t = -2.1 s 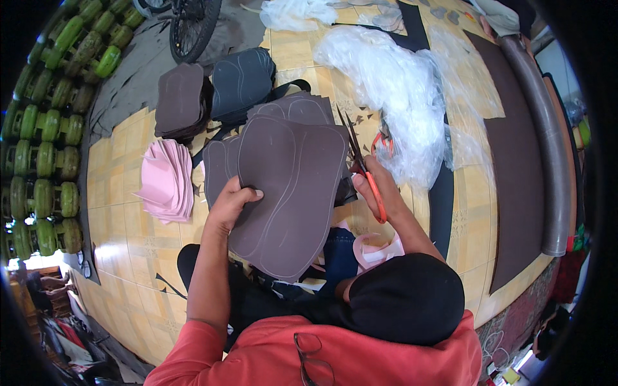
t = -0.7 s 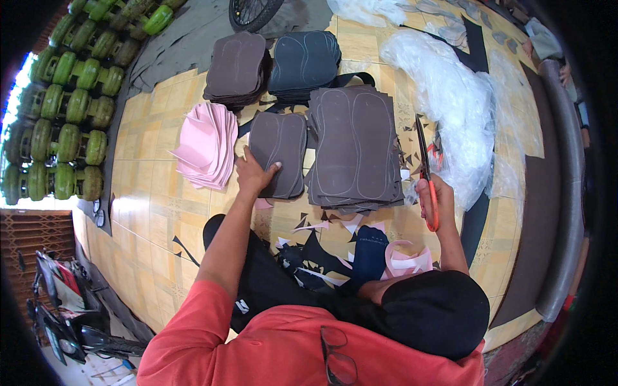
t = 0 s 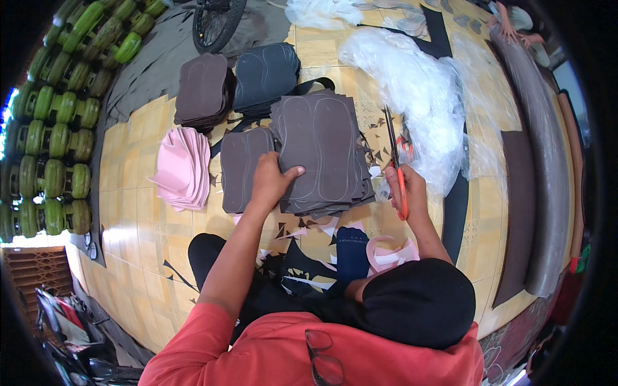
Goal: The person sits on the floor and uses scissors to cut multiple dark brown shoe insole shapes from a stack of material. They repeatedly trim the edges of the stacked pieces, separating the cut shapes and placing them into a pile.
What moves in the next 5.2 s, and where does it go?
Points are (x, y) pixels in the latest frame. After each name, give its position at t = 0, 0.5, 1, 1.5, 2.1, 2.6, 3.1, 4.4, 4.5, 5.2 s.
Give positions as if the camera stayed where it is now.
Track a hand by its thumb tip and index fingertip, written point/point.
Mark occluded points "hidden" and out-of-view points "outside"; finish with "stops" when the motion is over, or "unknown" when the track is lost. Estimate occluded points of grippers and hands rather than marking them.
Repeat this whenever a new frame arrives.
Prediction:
orange-handled scissors: (397, 166) (390, 167) (388, 168) (382, 175) (395, 167) (401, 164) (405, 160) (390, 166) stops
brown sheet with insole outlines: (319, 148) (280, 110) (307, 120) (288, 110) (340, 177) (307, 174) (310, 171) (300, 131) (304, 144) (331, 187)
left hand: (299, 170)/(277, 157) (287, 155)/(275, 131) (309, 166)/(303, 144) (283, 147)/(276, 126) (291, 194)/(302, 172) (270, 190)/(281, 162) (307, 205)/(303, 184) (277, 153)/(274, 139) (280, 161)/(278, 150) (295, 191)/(296, 177)
right hand: (386, 170)/(392, 181) (379, 174)/(383, 184) (376, 174)/(381, 176) (375, 182)/(384, 193) (383, 170)/(394, 173) (393, 172)/(390, 184) (383, 173)/(378, 166) (380, 172)/(385, 185) (378, 172)/(386, 184) (377, 176)/(391, 178)

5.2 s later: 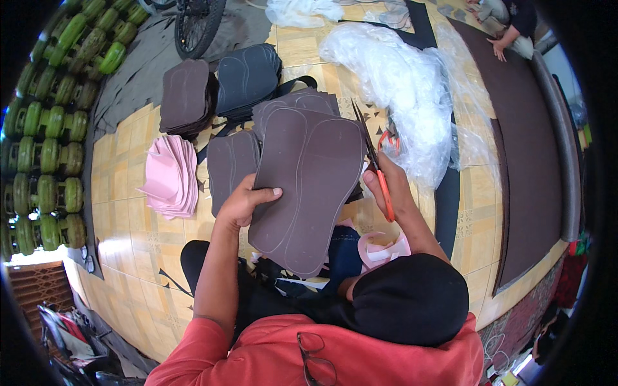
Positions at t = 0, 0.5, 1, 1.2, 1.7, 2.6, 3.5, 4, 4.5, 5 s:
orange-handled scissors: (375, 162) (389, 158) (386, 158) (381, 158) (387, 154) (371, 157) (372, 167) (383, 154) (378, 160) (392, 148)
brown sheet with insole outlines: (304, 188) (215, 163) (231, 172) (228, 174) (225, 180) stops
brown sheet with insole outlines: hidden (303, 147) (303, 147) (303, 147) (301, 149) (268, 111) (269, 111) (312, 167) (303, 173) (295, 187)
left hand: (280, 192)/(281, 178) (215, 170)/(209, 153) (246, 196)/(214, 180) (243, 195)/(210, 181) (286, 170)/(263, 158) (290, 160)/(283, 140) (274, 151)/(270, 134) (284, 184)/(286, 167) (269, 188)/(273, 170) (249, 175)/(272, 181)
right hand: (363, 172)/(377, 173) (382, 165)/(378, 171) (378, 164)/(378, 175) (374, 160)/(375, 176) (376, 157)/(380, 173) (362, 163)/(365, 162) (367, 174)/(366, 182) (371, 161)/(377, 161) (368, 169)/(383, 178) (371, 163)/(365, 158)

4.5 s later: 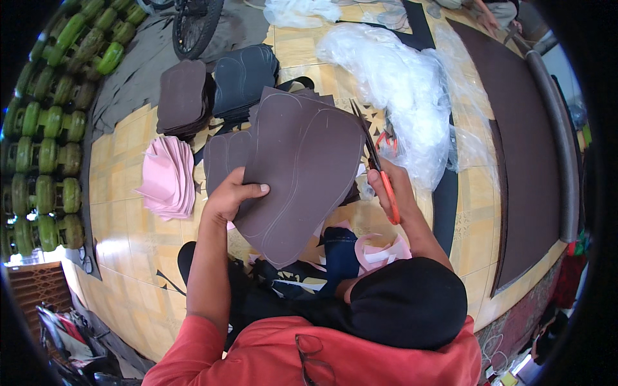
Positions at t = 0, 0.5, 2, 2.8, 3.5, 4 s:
orange-handled scissors: (377, 162) (391, 151) (372, 160) (381, 163) stops
brown sheet with insole outlines: (301, 176) (293, 190) (280, 163) (267, 178) (232, 171) (225, 175)
left hand: (267, 190)/(270, 172) (247, 177)/(269, 183) (264, 184)/(264, 164) (246, 184)/(247, 163) (217, 188)/(205, 181) (286, 173)/(262, 158)
right hand: (367, 172)/(381, 181) (369, 166)/(364, 161) (366, 167)/(366, 173) (374, 168)/(375, 180) (376, 164)/(376, 178) (374, 162)/(379, 176)

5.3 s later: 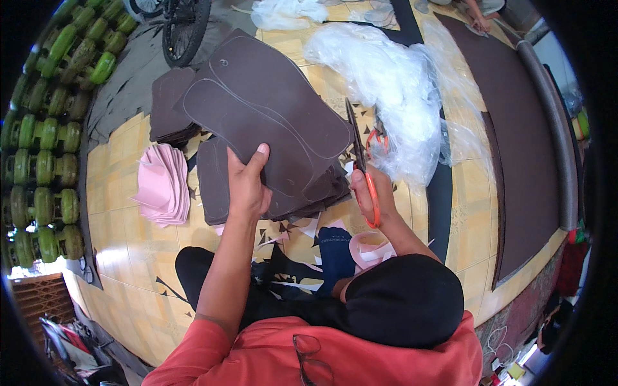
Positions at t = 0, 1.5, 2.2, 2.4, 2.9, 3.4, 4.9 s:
orange-handled scissors: (362, 166) (390, 149) (361, 158) (362, 160) (361, 161) (373, 159) (362, 159)
brown sheet with insole outlines: (266, 114) (280, 176) (275, 130) (271, 131) (276, 158) (223, 158) (215, 160)
brown sheet with insole outlines: hidden hidden hidden hidden hidden (294, 151) (254, 126)
left hand: (268, 146)/(253, 124) (267, 192)/(282, 176) (285, 165)/(272, 146) (278, 163)/(269, 147) (256, 182)/(259, 165) (210, 182)/(208, 161) (269, 161)/(255, 139)
right hand: (357, 170)/(356, 176) (364, 161)/(360, 157) (351, 163)/(354, 163) (351, 167)/(356, 173) (350, 166)/(361, 174) (364, 162)/(363, 168) (353, 164)/(353, 165)

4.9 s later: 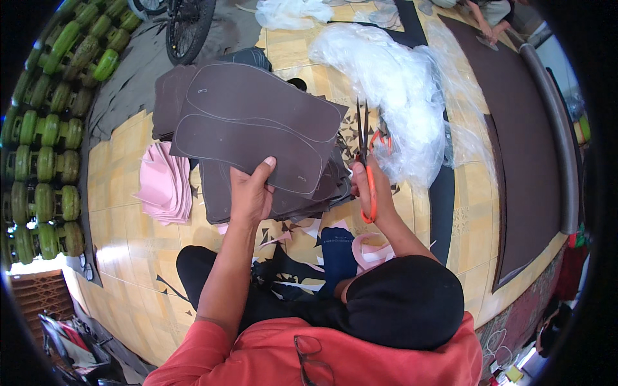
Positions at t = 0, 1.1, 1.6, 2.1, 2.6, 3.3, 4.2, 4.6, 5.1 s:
orange-handled scissors: (365, 160) (366, 159) (364, 167) (388, 150) (364, 159) (357, 168) (370, 159) stops
brown sheet with insole outlines: (259, 125) (286, 167) (286, 188) (282, 190) (263, 137) (245, 131) (202, 167) (219, 177) (200, 185)
left hand: (273, 161)/(259, 139) (260, 185)/(265, 159) (254, 198)/(264, 171) (237, 172)/(265, 171) (280, 168)/(274, 150) (249, 157)/(247, 142) (197, 172)/(192, 160) (223, 189)/(201, 178) (278, 174)/(258, 164)
right hand: (356, 165)/(356, 166) (357, 164)/(363, 167) (353, 175)/(368, 181) (366, 166)/(364, 165) (354, 165)/(355, 167) (349, 177)/(363, 187) (365, 162)/(365, 176) (364, 163)/(365, 176) (359, 164)/(367, 178)

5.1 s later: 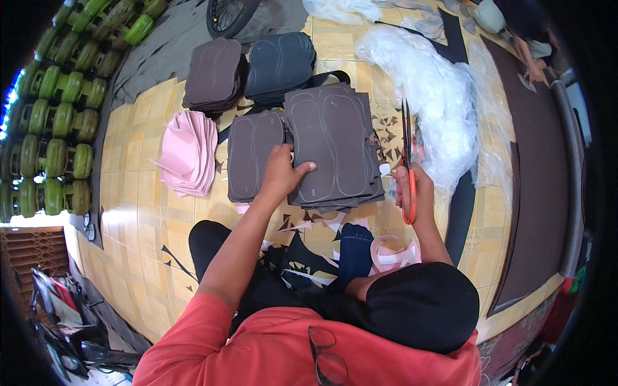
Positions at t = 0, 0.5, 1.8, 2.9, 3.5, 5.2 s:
orange-handled scissors: (408, 162) (406, 165) (394, 172) (401, 168) (412, 158) (399, 168)
brown sheet with insole outlines: (328, 143) (299, 97) (308, 103) (332, 173) (330, 196) (318, 145)
left hand: (310, 162)/(291, 148) (303, 139)/(292, 119) (298, 131)/(292, 111) (299, 178)/(306, 154) (296, 178)/(306, 166) (292, 157)/(293, 146)
right hand: (396, 166)/(400, 181) (399, 168)/(393, 178) (387, 178)/(391, 188) (391, 176)/(402, 180) (399, 173)/(394, 173) (390, 174)/(398, 186)

